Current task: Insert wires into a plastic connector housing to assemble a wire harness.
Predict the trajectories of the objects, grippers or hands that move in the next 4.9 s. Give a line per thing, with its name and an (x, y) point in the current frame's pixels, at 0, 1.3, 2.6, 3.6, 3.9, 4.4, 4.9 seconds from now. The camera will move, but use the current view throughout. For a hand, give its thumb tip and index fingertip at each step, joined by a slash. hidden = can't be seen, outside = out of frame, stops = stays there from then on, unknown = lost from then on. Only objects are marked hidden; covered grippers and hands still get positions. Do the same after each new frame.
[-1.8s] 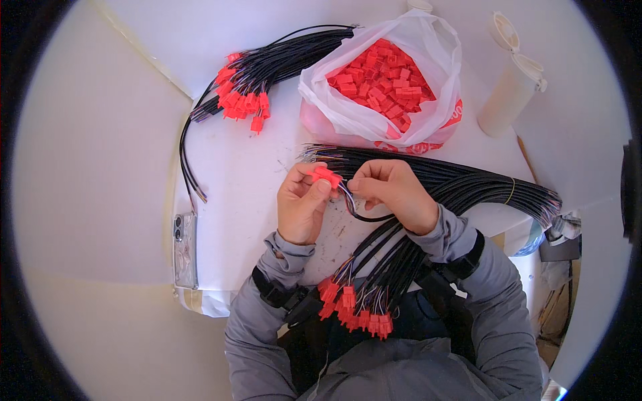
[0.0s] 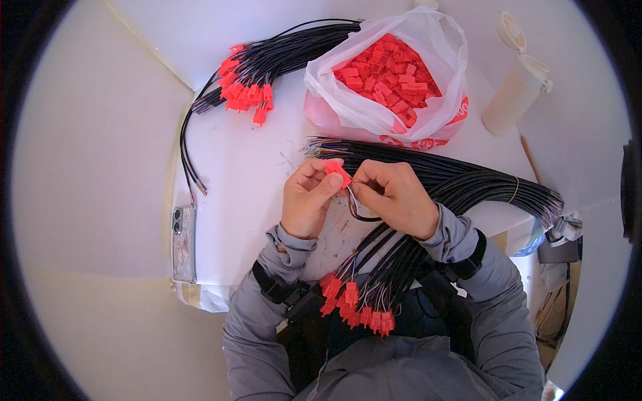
red plastic connector housing: (338, 174) (313, 256) stops
black multi-wire cable: (369, 220) (374, 237) stops
red plastic connector housing: hidden hidden hidden (409, 106) (355, 165) (346, 163) (339, 171)
left hand: (334, 177)/(334, 161) (279, 156)/(301, 157) (288, 157)/(306, 159) (313, 165)/(320, 160) (350, 186)/(338, 156) (344, 179)/(343, 161) (324, 168)/(340, 147)
right hand: (355, 187)/(362, 189) (358, 217)/(358, 216) (419, 113)/(421, 97) (433, 98)/(408, 92) (377, 148)/(351, 153) (360, 169)/(354, 165) (432, 104)/(416, 90)

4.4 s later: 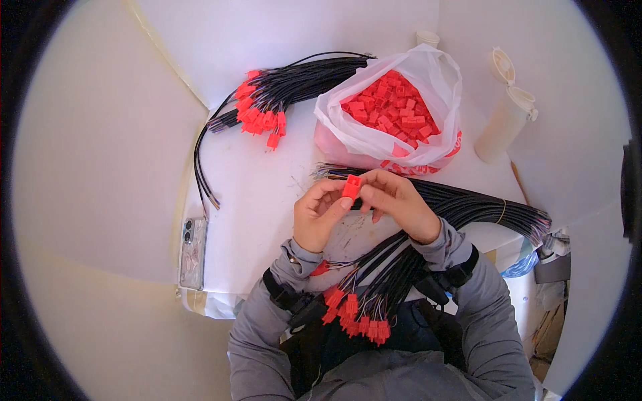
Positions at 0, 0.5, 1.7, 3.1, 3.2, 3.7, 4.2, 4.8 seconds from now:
red plastic connector housing: (351, 187) (344, 194) (343, 189) (283, 184) (284, 184) (303, 189) (315, 191) (284, 194)
black multi-wire cable: hidden hidden hidden hidden hidden (366, 169) (380, 151) (368, 163)
left hand: (349, 201)/(348, 186) (332, 191)/(346, 173) (334, 191)/(340, 168) (268, 184)/(278, 168) (269, 184)/(279, 169) (289, 188)/(301, 175) (310, 189)/(316, 179) (278, 190)/(280, 180)
right hand: (363, 193)/(358, 189) (427, 137)/(413, 125) (370, 197)/(373, 183) (388, 181)/(392, 172) (390, 181)/(392, 171) (383, 175)/(388, 169) (392, 163)/(393, 157) (382, 204)/(384, 197)

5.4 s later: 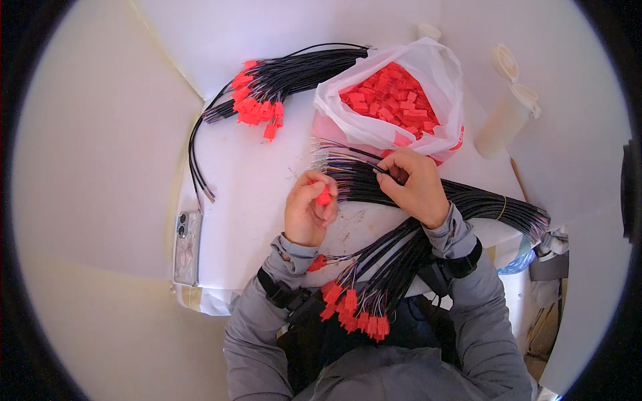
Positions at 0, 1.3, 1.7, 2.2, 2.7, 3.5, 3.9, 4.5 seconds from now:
black multi-wire cable: (381, 171) (369, 202) (369, 202) (371, 204) (371, 204) (369, 204) (374, 207) (374, 207)
left hand: (317, 183)/(322, 183) (345, 193)/(344, 189) (343, 192)/(343, 189) (343, 193)/(344, 188) (345, 194)/(344, 189) (343, 195)/(341, 192) (344, 197)/(342, 192) (349, 202)/(350, 188)
right hand: (384, 179)/(386, 170) (362, 193)/(357, 194) (364, 186)/(358, 187) (364, 185)/(360, 186) unknown

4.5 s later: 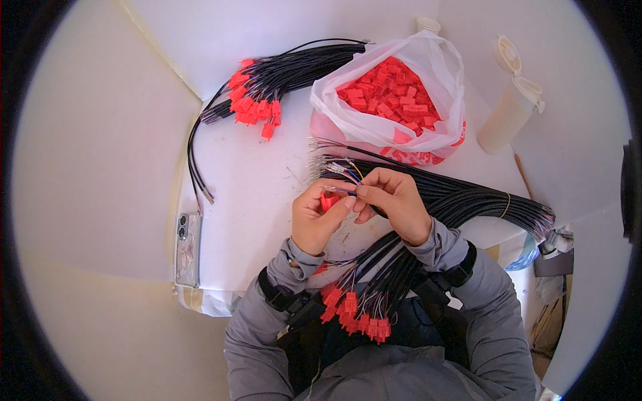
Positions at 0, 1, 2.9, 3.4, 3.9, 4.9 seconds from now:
red plastic connector housing: (328, 202) (328, 201) (322, 198) (318, 196) (313, 195) (311, 198)
left hand: (348, 201)/(349, 187) (348, 200)/(349, 182) (342, 192)/(344, 183) (336, 188)/(337, 183) stops

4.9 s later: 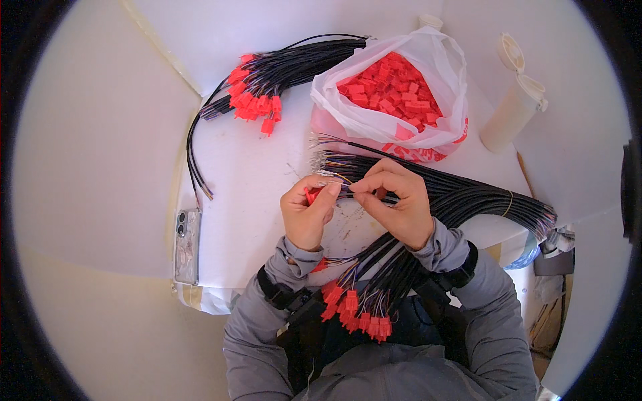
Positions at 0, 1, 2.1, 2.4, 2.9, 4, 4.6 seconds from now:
red plastic connector housing: (312, 194) (322, 200) (325, 202) (331, 206) (337, 206) (319, 197) (316, 202)
left hand: (333, 186)/(334, 182) (345, 195)/(345, 184) (350, 195)/(352, 185) (352, 199)/(355, 189) (361, 204)/(361, 185) (341, 189)/(346, 177) (338, 189)/(339, 187)
right hand: (364, 197)/(359, 187) (361, 195)/(366, 189) (373, 185)/(365, 177) (369, 190)/(360, 180) (362, 182)/(363, 176) (355, 193)/(359, 193) (355, 191)/(354, 193)

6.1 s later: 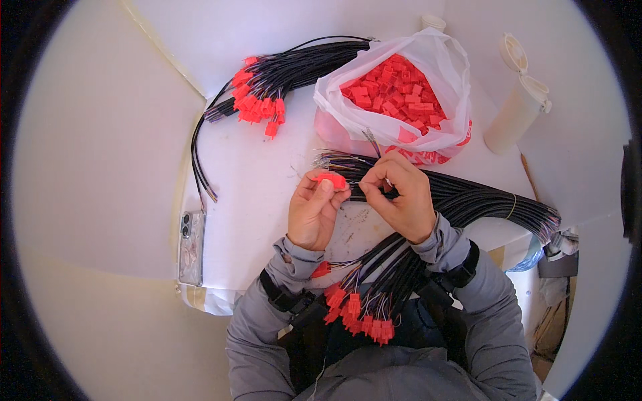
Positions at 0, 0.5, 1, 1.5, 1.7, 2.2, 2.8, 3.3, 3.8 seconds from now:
black multi-wire cable: (382, 186) (380, 187) (380, 189) (380, 189) (380, 189) (379, 192) (370, 197) (376, 192) (377, 194)
left hand: (325, 182)/(327, 172) (337, 187)/(330, 174) (340, 187)/(334, 177) (337, 185)/(333, 178) (338, 186)/(334, 179) (340, 187)/(336, 177) (330, 182)/(326, 174) stops

